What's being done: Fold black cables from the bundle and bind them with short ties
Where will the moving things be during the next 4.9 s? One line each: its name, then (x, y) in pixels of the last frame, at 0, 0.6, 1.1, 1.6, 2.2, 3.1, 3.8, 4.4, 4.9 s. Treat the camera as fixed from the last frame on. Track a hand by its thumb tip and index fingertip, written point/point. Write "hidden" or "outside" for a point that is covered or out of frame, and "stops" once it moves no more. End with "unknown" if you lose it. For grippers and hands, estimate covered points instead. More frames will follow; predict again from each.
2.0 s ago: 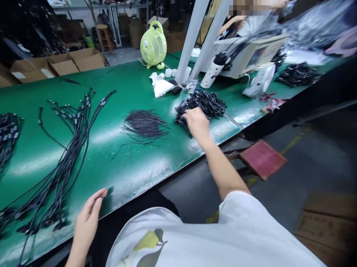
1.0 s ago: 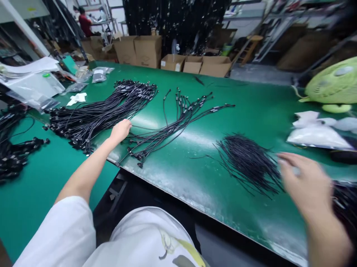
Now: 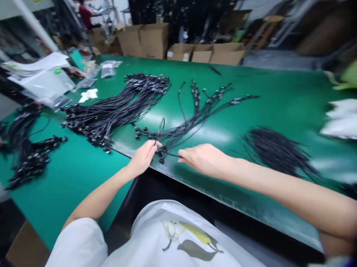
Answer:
black cable: (162, 133) (171, 121) (175, 142) (162, 137) (194, 162) (212, 186) (209, 217) (208, 190) (209, 172)
left hand: (156, 146)/(160, 147) (144, 133)/(152, 127) (155, 138)/(164, 143) (129, 130)/(135, 121) (188, 164)/(186, 173) (209, 188)/(205, 200) (202, 216)/(194, 212) (207, 191)/(199, 194) (210, 177)/(203, 185)
right hand: (181, 161)/(188, 161) (223, 153)/(213, 148) (229, 149)/(219, 145) (229, 154)/(221, 149) (200, 159)/(197, 153) (230, 156)/(207, 166) (224, 224)/(219, 233) (211, 196)/(208, 192) (327, 160)/(319, 159)

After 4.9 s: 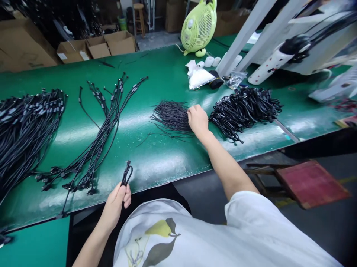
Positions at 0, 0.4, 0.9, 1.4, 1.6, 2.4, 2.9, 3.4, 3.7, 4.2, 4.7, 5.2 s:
black cable: (127, 178) (132, 181) (127, 186) (128, 176) (125, 198) (125, 198) (121, 184) (109, 193) (117, 182) (133, 175) (133, 184) (131, 186)
left hand: (127, 184)/(128, 193) (132, 189)/(133, 199) (128, 192)/(134, 196) (125, 191)/(129, 182) (129, 196)/(129, 201) (128, 198)/(125, 202) (112, 194)/(122, 187) (106, 207)/(117, 208) (125, 195)/(124, 178) (133, 181)/(134, 176) (133, 177)/(140, 180) (129, 184)/(139, 194)
right hand: (189, 112)/(188, 113) (180, 120)/(181, 120) (181, 125)/(179, 126) (126, 194)/(127, 194) (126, 201)/(123, 198) (126, 193)/(131, 191) (117, 182)/(126, 182) (114, 194)/(123, 194) (120, 183)/(126, 190) (133, 179)/(131, 164) (142, 171)/(131, 165) (137, 173)/(127, 174)

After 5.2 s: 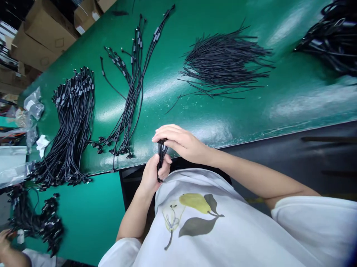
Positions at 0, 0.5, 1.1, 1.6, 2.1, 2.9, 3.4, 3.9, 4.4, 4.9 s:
black cable: (162, 156) (166, 151) (176, 138) outside hidden hidden hidden hidden hidden hidden
black cable: hidden hidden hidden hidden hidden (91, 173) (40, 158) outside (122, 177) (114, 164)
left hand: (159, 154)/(171, 163) (170, 160)/(164, 153) (175, 147)/(180, 146) (169, 154)/(169, 148) (131, 155)/(130, 147) (76, 198)/(86, 200) (82, 197)/(88, 202) (30, 249)/(63, 236) (115, 191)/(126, 183) (99, 178)/(108, 167)
right hand: (167, 142)/(155, 144) (167, 137)/(163, 137) (171, 139)/(166, 148) outside (244, 71)/(236, 61) (104, 154)/(103, 153) (66, 121)/(73, 118) (30, 91)/(53, 95) (125, 167)/(130, 164) (147, 180)/(156, 177)

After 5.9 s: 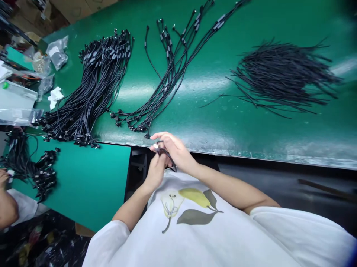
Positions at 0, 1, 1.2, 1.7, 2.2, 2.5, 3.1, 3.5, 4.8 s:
black cable: (165, 155) (174, 151) (180, 156) (185, 151) (187, 162) (199, 157) (194, 138) (200, 131) (180, 136)
left hand: (163, 151)/(166, 157) (181, 161)/(181, 160) (180, 163)/(185, 165) (186, 152)/(187, 161) (188, 163)/(183, 169) (194, 158)/(190, 162) (195, 141)/(193, 148) (202, 135)/(202, 131) (179, 143)/(185, 135)
right hand: (162, 137)/(154, 141) (172, 128)/(164, 136) (179, 125)/(166, 140) (196, 113)/(180, 129) (189, 167)/(191, 163) (207, 157)/(207, 157) (321, 49)/(313, 54) (207, 144)/(203, 145) (187, 142)/(187, 144)

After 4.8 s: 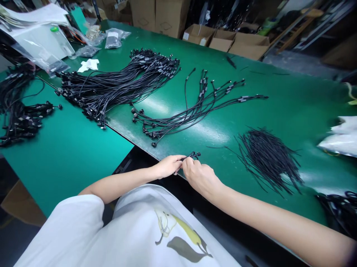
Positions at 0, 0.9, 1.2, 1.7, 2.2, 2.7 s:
black cable: (187, 159) (179, 152) (170, 166) (177, 159) (181, 154) (202, 173)
left hand: (183, 163)/(190, 159) (178, 153)/(186, 156) (174, 155)/(183, 162) (179, 163)/(182, 160) (186, 160)/(184, 162) (203, 181)/(197, 182)
right hand: (192, 166)/(190, 168) (182, 149)/(183, 157) (177, 167)/(176, 174) (182, 162)/(179, 167) (195, 163)/(192, 156) (212, 153)/(205, 157)

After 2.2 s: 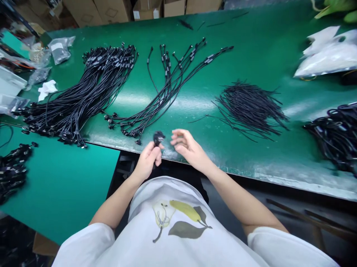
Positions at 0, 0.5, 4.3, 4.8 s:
black cable: (158, 145) (182, 155) hidden hidden
black cable: hidden hidden (118, 48) (117, 91)
left hand: (163, 148)/(164, 151) (185, 161)/(182, 163) (92, 144)/(100, 148) (108, 144)/(119, 148)
right hand: (169, 149)/(168, 142) (181, 132)/(179, 138) unknown

